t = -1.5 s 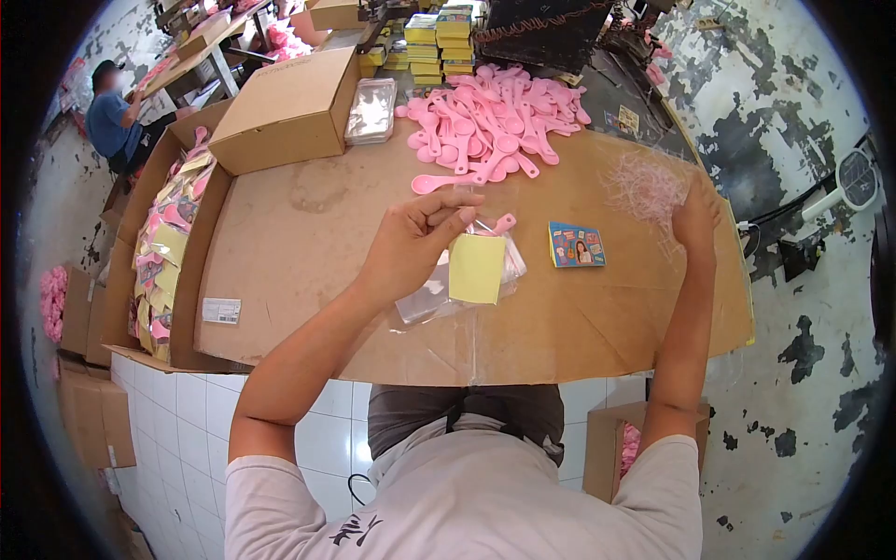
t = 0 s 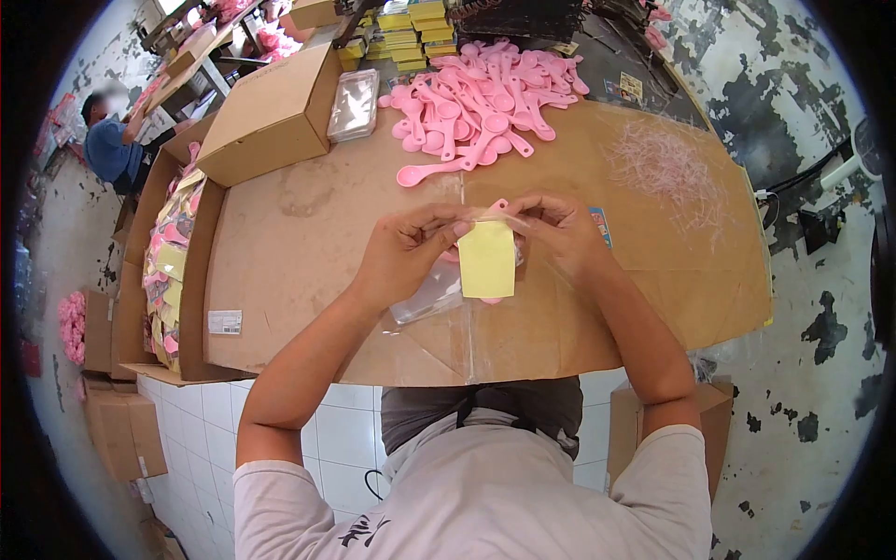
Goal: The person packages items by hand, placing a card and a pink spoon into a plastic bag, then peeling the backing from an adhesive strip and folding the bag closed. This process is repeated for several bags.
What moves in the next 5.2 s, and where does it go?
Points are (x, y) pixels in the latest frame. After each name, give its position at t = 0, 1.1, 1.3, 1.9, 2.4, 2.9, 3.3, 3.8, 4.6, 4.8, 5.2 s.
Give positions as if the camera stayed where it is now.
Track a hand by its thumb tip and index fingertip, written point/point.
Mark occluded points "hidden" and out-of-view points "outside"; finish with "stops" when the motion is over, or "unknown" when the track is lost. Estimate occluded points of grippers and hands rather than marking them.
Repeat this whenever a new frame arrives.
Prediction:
clear bag packed with yellow card and pink spoon: (487, 258) (354, 211) hidden hidden hidden hidden hidden hidden hidden hidden hidden
pink plastic spoon: (483, 216) (483, 216) (483, 216) (470, 180) (468, 178) (468, 178) (468, 178) (468, 178) (471, 176) (481, 179) (522, 193)
clear plastic bag: hidden hidden hidden hidden (468, 245) (474, 237) (446, 226) (469, 247) (443, 246) (443, 241) (455, 250)
blue printed card with yellow back: (599, 224) (599, 224) (599, 224) (587, 233) (542, 241) (534, 262) (502, 275) (521, 219) (431, 244) (425, 240) (445, 252)
left hand: (465, 225)/(475, 214) (311, 224)/(320, 206) (186, 230)/(199, 198) (461, 215)/(452, 182) (464, 224)/(462, 217) (459, 212)/(463, 205) (436, 186)/(440, 174) (474, 227)/(470, 192) (448, 198)/(446, 180) (447, 193)/(449, 170) (465, 211)/(471, 201)
right hand: (513, 223)/(501, 217) (563, 212)/(559, 183) (586, 206)/(586, 180) (588, 220)/(592, 205) (551, 232)/(545, 224) (544, 245)/(536, 235) (519, 258)/(511, 242) (539, 211)/(537, 183) (490, 183)/(487, 166) (494, 182)/(487, 166) (540, 184)/(532, 184)

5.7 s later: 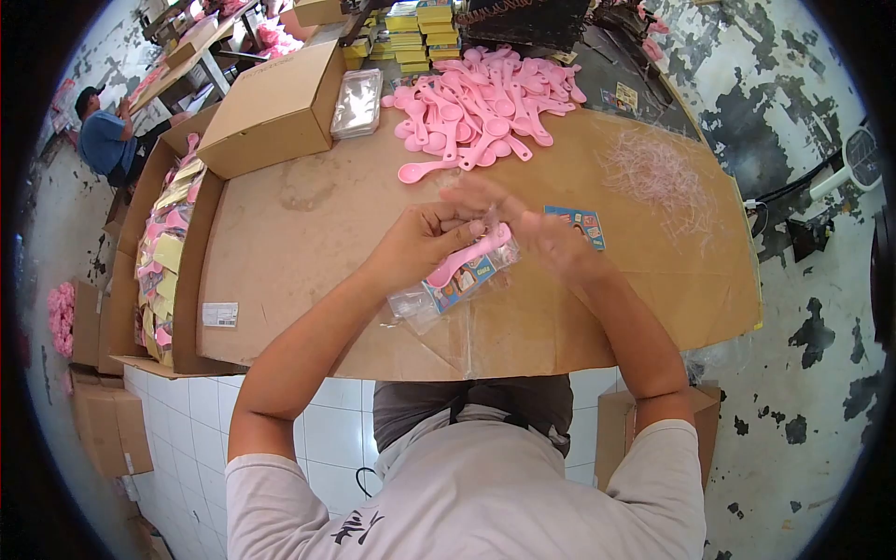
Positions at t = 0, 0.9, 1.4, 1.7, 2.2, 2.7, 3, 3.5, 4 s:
pink plastic spoon: (468, 256) (508, 279) (493, 301) (536, 219) (484, 263) (479, 280) (461, 307) (462, 323) (467, 297)
clear plastic bag: (465, 266) (505, 271) (499, 275) (527, 241) (481, 264) (486, 254) (472, 269) (474, 277) (472, 254)
blue printed card with yellow back: (466, 277) (503, 281) (500, 271) (526, 256) (481, 273) (488, 261) (472, 277) (474, 287) (471, 261)
left hand: (482, 229)/(494, 223) (497, 268)/(508, 212) (472, 228)/(480, 215) (468, 216)/(483, 192) (482, 226)/(488, 204) (488, 235)/(494, 199) (483, 235)/(485, 196) (486, 248)/(489, 208) (473, 220)/(478, 202)
right hand: (513, 220)/(473, 180) (518, 213)/(520, 196) (497, 321)/(489, 306) (543, 212)/(542, 212) (508, 220)/(507, 215) (505, 212)/(504, 197) (493, 210)/(488, 190) (542, 162)/(546, 158) (678, 172)/(679, 150)

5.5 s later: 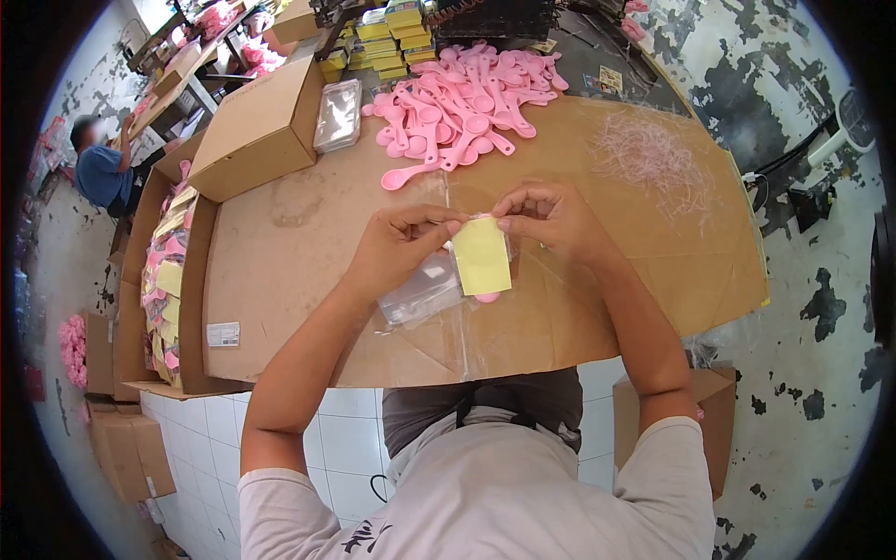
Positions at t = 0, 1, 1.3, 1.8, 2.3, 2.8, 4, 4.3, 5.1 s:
clear plastic bag: (482, 256) (172, 214) hidden hidden hidden hidden hidden hidden hidden
blue printed card with yellow back: (482, 256) (172, 214) hidden hidden hidden hidden hidden hidden hidden
clear plastic bag: hidden (438, 270) (438, 270) (449, 270) (429, 227) (469, 251) (430, 255) (435, 255) (440, 276)
blue printed card with yellow back: (558, 222) (558, 222) (561, 219) (512, 231) (500, 202) (487, 235) (436, 247) (442, 250) (449, 278)
pink plastic spoon: hidden hidden hidden hidden hidden hidden (514, 183) (506, 187) (452, 281)
left hand: (456, 229)/(465, 219) (192, 247)/(200, 226) (407, 248)/(403, 221) (446, 241)/(440, 236) (441, 214)/(442, 191) (469, 245)/(472, 221) (448, 219)/(448, 199) (456, 224)/(456, 203) (456, 234)/(470, 207)
right hand: (503, 224)/(497, 217) (559, 199)/(556, 178) (570, 216)/(565, 196) (530, 226)/(521, 218) (523, 200)/(513, 180) (500, 214)/(488, 192) (548, 146)/(537, 149) (542, 150)/(528, 155) (478, 228)/(471, 222)

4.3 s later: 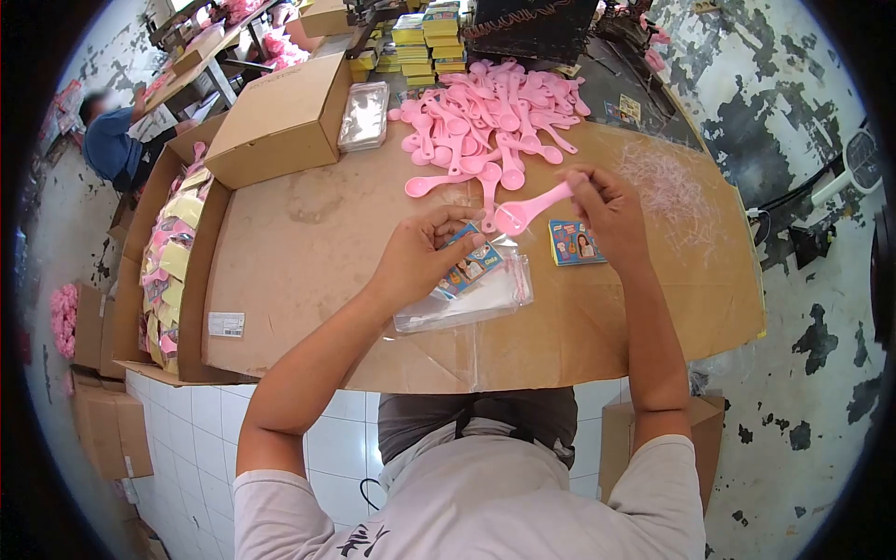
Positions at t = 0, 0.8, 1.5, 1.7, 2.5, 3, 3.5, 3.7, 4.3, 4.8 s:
clear plastic bag: (462, 266) (473, 289) (472, 279) (473, 287) (479, 272) (488, 259) (499, 266) (502, 267) (499, 264) (400, 258)
blue printed card with yellow back: (466, 262) (477, 291) (474, 288) (474, 295) (479, 278) (488, 258) (499, 266) (502, 266) (499, 262) (398, 254)
pink plastic spoon: (533, 207) (479, 294) (476, 277) (475, 285) (484, 308) (492, 290) (500, 299) (502, 300) (499, 298) (423, 295)
left hand: (482, 238)/(482, 217) (485, 248)/(499, 224) (478, 243)/(485, 210) (478, 252)/(484, 211) (474, 230)/(479, 199) (470, 222)/(480, 208) (472, 236)/(486, 223) (471, 231)/(487, 219) (474, 233)/(485, 218) (357, 252)/(361, 241)
right hand: (572, 175)/(557, 179) (513, 245)/(506, 239) (510, 211)/(508, 191) (493, 230)/(491, 210) (695, 207)/(693, 181) (509, 232)/(499, 219) (528, 230)/(515, 223) (534, 231)/(520, 228) (521, 249)/(510, 215) (562, 229)/(558, 208)

